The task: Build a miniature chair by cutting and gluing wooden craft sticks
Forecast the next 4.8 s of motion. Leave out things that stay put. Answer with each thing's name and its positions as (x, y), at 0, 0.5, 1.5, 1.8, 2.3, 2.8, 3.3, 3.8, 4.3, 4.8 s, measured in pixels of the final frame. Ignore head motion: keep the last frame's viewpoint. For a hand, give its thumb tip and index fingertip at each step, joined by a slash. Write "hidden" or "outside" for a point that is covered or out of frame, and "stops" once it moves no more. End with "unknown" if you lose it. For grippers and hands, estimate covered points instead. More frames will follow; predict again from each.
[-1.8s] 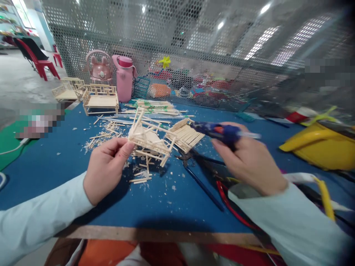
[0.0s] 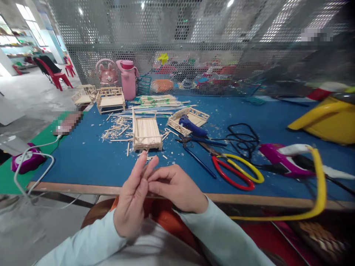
miniature wooden stick chair with crossed braces: (146, 132) (146, 132) (157, 122) (153, 123) (152, 123) (152, 124) (152, 124) (154, 125) (150, 128) (152, 125)
left hand: (143, 180)/(143, 157) (143, 168)/(133, 146) (146, 129)/(144, 139) (147, 131)/(146, 139) (149, 131)/(149, 139) (149, 132)/(148, 140) (149, 131)/(148, 140) (148, 130)/(146, 139) (146, 117)/(144, 123) (143, 125)/(143, 123)
right hand: (144, 185)/(144, 189) (154, 175)/(150, 163) (175, 121)/(169, 121) (161, 125)/(159, 127) (160, 124)/(160, 129) (160, 126)/(161, 128) (161, 125)/(160, 128) (175, 121)/(167, 114) (166, 128)/(167, 132) (164, 129)/(167, 134)

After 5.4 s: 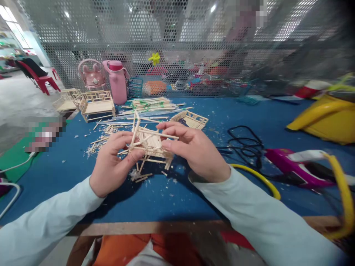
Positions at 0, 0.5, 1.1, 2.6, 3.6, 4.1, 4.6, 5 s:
miniature wooden stick chair with crossed braces: (151, 143) (152, 144) (149, 141) (142, 131) (147, 134) stops
left hand: (143, 150)/(142, 144) (143, 150)/(143, 144) (139, 143)/(138, 140) (138, 140)/(133, 139) (143, 143)/(151, 133) (146, 142)/(148, 145) (143, 151)/(151, 148) (145, 150)/(153, 150)
right hand: (161, 143)/(160, 142) (158, 140)/(160, 143) (177, 121)/(179, 123) (185, 156)/(190, 161) (218, 171)/(224, 174) (160, 145)/(158, 145) (159, 148)/(156, 149) (159, 148)/(156, 149)

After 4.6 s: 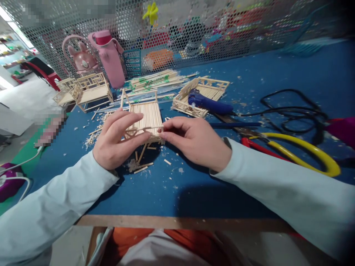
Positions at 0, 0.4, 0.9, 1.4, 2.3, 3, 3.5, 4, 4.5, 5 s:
short wooden stick piece: hidden hidden hidden hidden hidden (144, 151) (144, 151) (141, 160) (145, 147) (149, 164)
left hand: (142, 138)/(149, 135) (142, 137)/(151, 136) (142, 136)/(148, 134) (131, 131)/(130, 118) (130, 125)/(133, 122) (94, 103)/(99, 106) (118, 131)/(119, 130) (115, 125)/(110, 131) (100, 147)/(106, 142) (135, 160)/(141, 158)
right hand: (160, 133)/(157, 135) (160, 133)/(157, 135) (160, 134)/(157, 136) (150, 136)/(147, 126) (146, 133)/(147, 134) (248, 48)/(244, 92) (151, 161)/(143, 158) (143, 156)/(143, 156) (142, 147)/(147, 151) (163, 159)/(157, 164)

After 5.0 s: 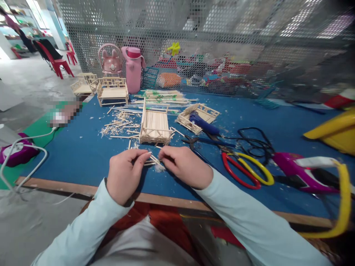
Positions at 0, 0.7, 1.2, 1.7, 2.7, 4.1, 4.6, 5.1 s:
short wooden stick piece: (155, 158) (163, 161) (178, 156) (168, 164) (165, 131) hidden hidden hidden
left hand: (146, 153)/(150, 153) (160, 160)/(162, 163) (164, 163)/(164, 170) (166, 160)/(165, 169) (158, 138)/(176, 113) (140, 110)/(145, 94) (135, 122)/(139, 110) (138, 126)/(144, 118)
right hand: (167, 158)/(160, 161) (180, 153)/(172, 155) (179, 153)/(184, 165) (170, 164)/(171, 169) (172, 134)/(173, 136) (168, 135)/(173, 119) stops

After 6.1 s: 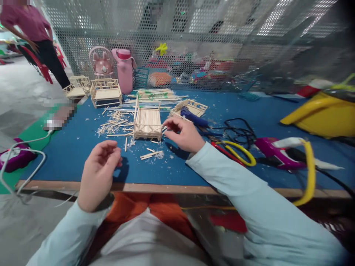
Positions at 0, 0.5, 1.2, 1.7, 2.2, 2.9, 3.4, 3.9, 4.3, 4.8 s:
miniature wooden stick chair with crossed braces: (148, 122) (151, 121) (159, 121) stops
left hand: (122, 150)/(119, 145) (138, 118)/(136, 120) (142, 123)/(145, 127) (140, 124)/(143, 128) (142, 124)/(144, 130) (143, 124)/(145, 130) (141, 124)/(143, 129) stops
right hand: (166, 132)/(164, 127) (165, 121)/(166, 125) (173, 114)/(169, 113) (172, 116)/(168, 112) (170, 112)/(170, 117) (171, 111)/(171, 118) (178, 108)/(170, 116) (171, 114)/(168, 118) (181, 113)/(176, 110) (170, 114)/(172, 119)

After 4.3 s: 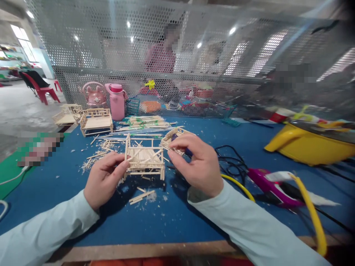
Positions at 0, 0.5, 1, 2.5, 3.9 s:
left hand: (127, 161)/(130, 165) (128, 160)/(132, 163) (126, 156)/(130, 155) (126, 159)/(126, 141) (139, 156)/(139, 151)
right hand: (168, 151)/(163, 148) (157, 153)/(160, 156) (156, 151)/(154, 146) (147, 164)/(145, 163) (153, 165)/(151, 165)

